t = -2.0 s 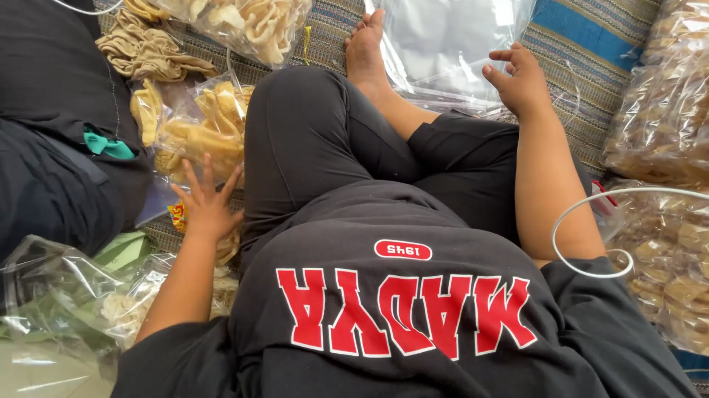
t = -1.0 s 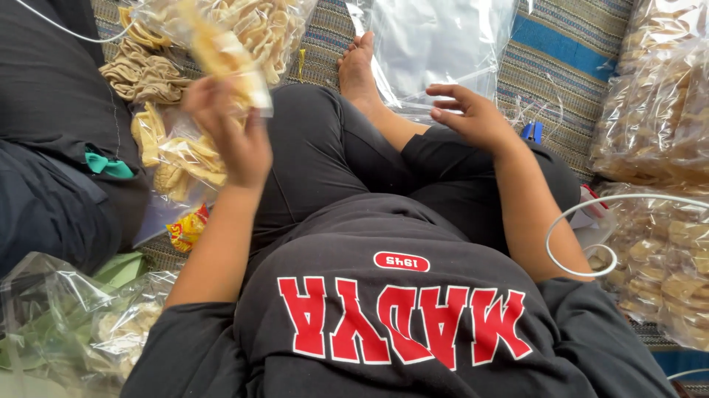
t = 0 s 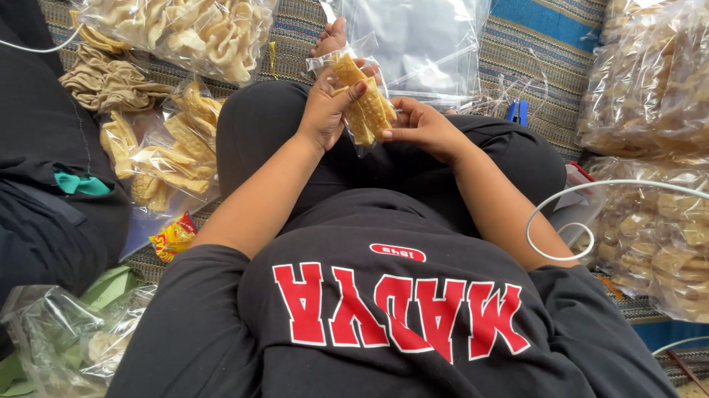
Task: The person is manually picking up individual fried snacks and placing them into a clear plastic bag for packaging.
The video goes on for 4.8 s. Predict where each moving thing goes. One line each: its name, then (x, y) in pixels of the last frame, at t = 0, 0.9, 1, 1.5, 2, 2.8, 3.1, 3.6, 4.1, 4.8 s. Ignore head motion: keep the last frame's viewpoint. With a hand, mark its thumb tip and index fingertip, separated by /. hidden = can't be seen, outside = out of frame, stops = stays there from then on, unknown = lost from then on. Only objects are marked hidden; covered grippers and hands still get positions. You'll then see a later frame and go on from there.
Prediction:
small clear packet of yellow fried snacks: (361, 99) (398, 85) (400, 86) (446, 70) (422, 74) (411, 72) (424, 71) (434, 70) (430, 78) (425, 82)
small clear packet of yellow fried snacks: (175, 164) (167, 164) (168, 162) (273, 67) (356, 50) (343, 50) (342, 45) (380, 83) (286, 113) (209, 189)
left hand: (363, 88)/(360, 63) (184, 163)/(161, 176) (182, 159)/(181, 165) (289, 76)/(292, 28) (374, 76)/(361, 30) (344, 50)/(344, 41) (353, 48)/(351, 28) (396, 98)/(387, 71) (306, 126)/(277, 77) (201, 163)/(206, 160)
right hand: (388, 138)/(380, 111) (402, 109)/(409, 83) (405, 110)/(412, 84) (455, 99)/(460, 67) (420, 99)/(423, 79) (418, 106)/(422, 111) (424, 95)/(447, 46) (446, 71)/(431, 69) (437, 79)/(430, 74) (431, 84)/(424, 78)

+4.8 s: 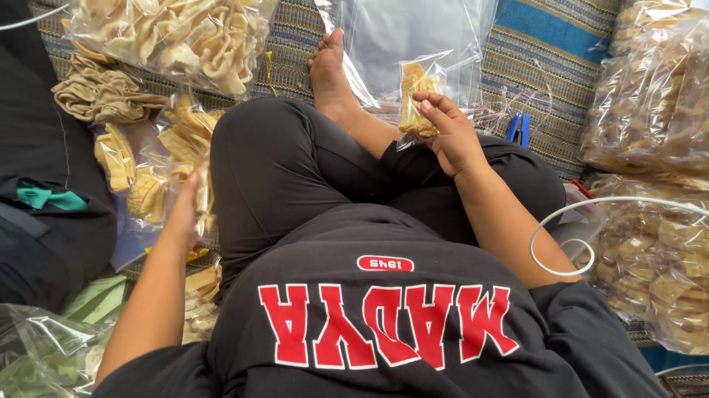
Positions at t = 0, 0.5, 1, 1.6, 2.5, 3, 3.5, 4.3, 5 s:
small clear packet of yellow fried snacks: (420, 99) (420, 93) (427, 78) (419, 87) (412, 90) (452, 76) (448, 83) (438, 93) (413, 88)
small clear packet of yellow fried snacks: (204, 199) (324, 90) (372, 77) (381, 86) (397, 84) (446, 72) (442, 83) (432, 91) (391, 103)
left hand: (196, 173)/(201, 169) (343, 107)/(321, 46) (364, 97)/(368, 60) (387, 104)/(382, 65) (395, 96)/(379, 81) (351, 112)/(355, 82) unknown
right hand: (426, 101)/(419, 94) (427, 107)/(419, 90) (436, 103)/(444, 76) (429, 106)/(432, 79) (396, 117)/(435, 76) (436, 94)/(477, 75) (442, 110)/(471, 83) (432, 115)/(461, 85) (402, 146)/(430, 77)

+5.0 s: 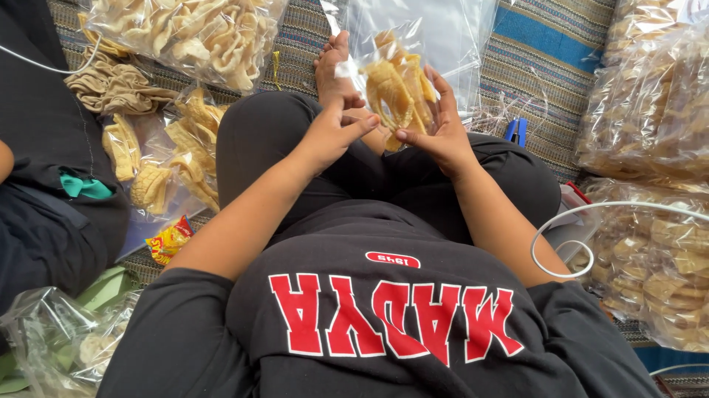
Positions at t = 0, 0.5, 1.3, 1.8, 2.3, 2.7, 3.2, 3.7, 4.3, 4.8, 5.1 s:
small clear packet of yellow fried snacks: (410, 83) (420, 72) (419, 78) (418, 79) (417, 82) (421, 80) (427, 74) (425, 58) (429, 56) outside outside
small clear packet of yellow fried snacks: (389, 97) (250, 92) (207, 134) (252, 122) (269, 84) (356, 117) (354, 78) (405, 57) (419, 58) outside outside
large clear plastic bag: (421, 33) (421, 33) (421, 33) (421, 33) (421, 33) (421, 33) (421, 33) (421, 33) (421, 33) (407, 8) (404, 6)
left hand: (370, 122)/(359, 98) (276, 99)/(222, 68) (180, 103)/(208, 105) (276, 128)/(238, 93) (279, 108)/(265, 69) (325, 82)/(357, 63) (362, 84)/(345, 42) (408, 70)/(393, 23) (389, 61)/(396, 13) (376, 60)/(376, 36) (368, 64)/(369, 51)
right hand: (399, 140)/(427, 72) (419, 102)/(439, 64) (427, 97)/(438, 69) (426, 97)/(436, 70) (424, 100)/(434, 73) (425, 101)/(436, 74) (427, 105)/(441, 72) (422, 91)/(436, 54) (424, 81)/(449, 49) outside outside

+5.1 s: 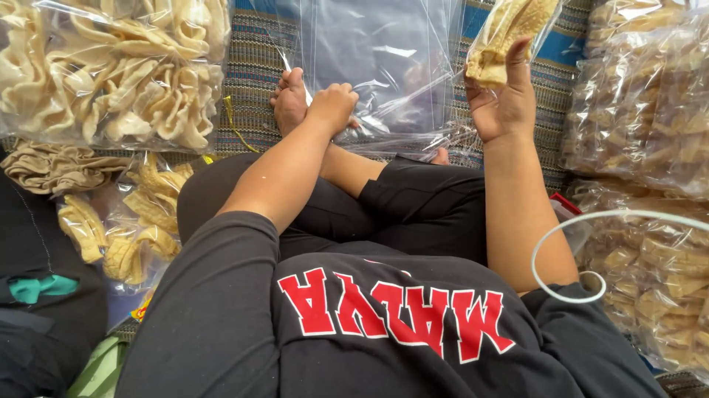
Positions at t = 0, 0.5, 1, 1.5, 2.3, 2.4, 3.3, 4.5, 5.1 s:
small clear packet of yellow fried snacks: (513, 35) (492, 40) (404, 96) (439, 37) hidden hidden (408, 36) (392, 12) (387, 12)
small clear packet of yellow fried snacks: (503, 39) (485, 42) (394, 93) (427, 41) hidden hidden (392, 38) (371, 18) (366, 18)
large clear plastic bag: (377, 69) (379, 66) (392, 52) (422, 63) (504, 130) (503, 118) (389, 95) (375, 75) (372, 72)
left hand: (348, 119)/(348, 107) (358, 76)/(367, 70) (326, 62)/(372, 19) (436, 128)/(478, 102) (481, 239)/(527, 243) (469, 225)/(514, 231) (371, 116)/(339, 116) (322, 84)/(324, 84) (324, 82)/(327, 80)
right hand: (527, 47)/(498, 37) (487, 61)/(500, 36) (417, 126)/(418, 78) (416, 76)/(465, 30) (442, 29)/(463, 32) (432, 35)/(455, 35) (408, 41)/(429, 53) (403, 52)/(417, 27) (383, 58)/(409, 36)

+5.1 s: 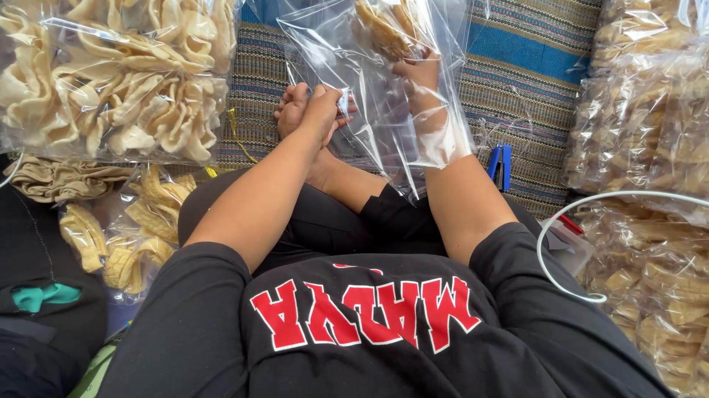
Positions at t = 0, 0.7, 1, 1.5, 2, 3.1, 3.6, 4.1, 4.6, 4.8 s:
small clear packet of yellow fried snacks: (401, 24) (399, 20) (400, 18) (408, 16) (397, 14) (409, 11) (395, 6) (405, 35) (415, 64) (419, 76)
small clear packet of yellow fried snacks: (381, 30) (377, 26) (362, 36) (362, 36) (362, 36) (391, 12) (381, 8) (388, 31) (398, 62) (403, 77)
large clear plastic bag: (385, 83) (390, 84) (388, 82) (386, 81) (381, 80) (386, 77) (383, 73) (382, 74) (382, 91) (389, 101)
left hand: (338, 92)/(340, 90) (336, 81)/(328, 86) (343, 81)/(340, 87) (340, 87)/(338, 79) (336, 79)/(325, 71) (341, 86)/(341, 89) (343, 93)/(346, 95) (335, 88)/(335, 85) (345, 97)/(342, 104) (349, 117)/(331, 108)
right hand: (396, 69)/(422, 48) (411, 47)/(433, 32) (400, 49)/(424, 39) (410, 53)/(423, 46) (395, 62)/(393, 48) (420, 24)/(408, 28) (402, 33)/(404, 16) (399, 35)/(404, 7) (414, 88)/(426, 66) (403, 127)/(415, 91)

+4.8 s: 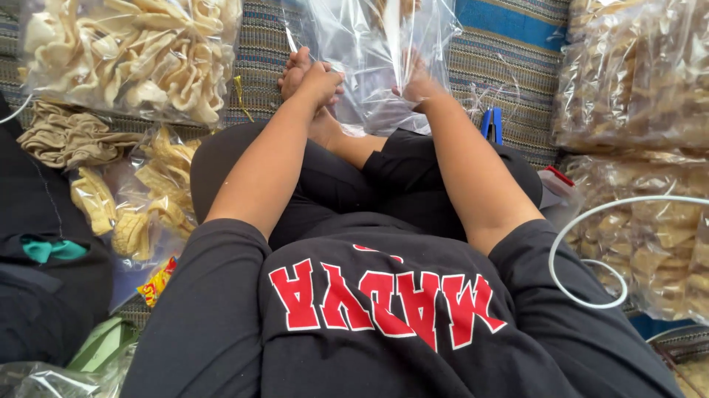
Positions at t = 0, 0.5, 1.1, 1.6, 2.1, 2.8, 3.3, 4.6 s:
large clear plastic bag: (382, 57) (391, 62) (386, 40) (384, 26) (390, 20) (395, 25) (401, 35) (381, 72)
left hand: (340, 74)/(322, 65) (362, 115)/(367, 103) (364, 93)/(366, 87) (363, 81)/(366, 65) (366, 81)/(370, 70) (350, 78)/(358, 52) (360, 72)/(357, 37) (375, 116)/(396, 94)
right hand: (397, 87)/(408, 48) (389, 89)/(399, 53) (405, 15)/(426, 16) outside outside outside (364, 1)/outside (398, 143)/(401, 141)

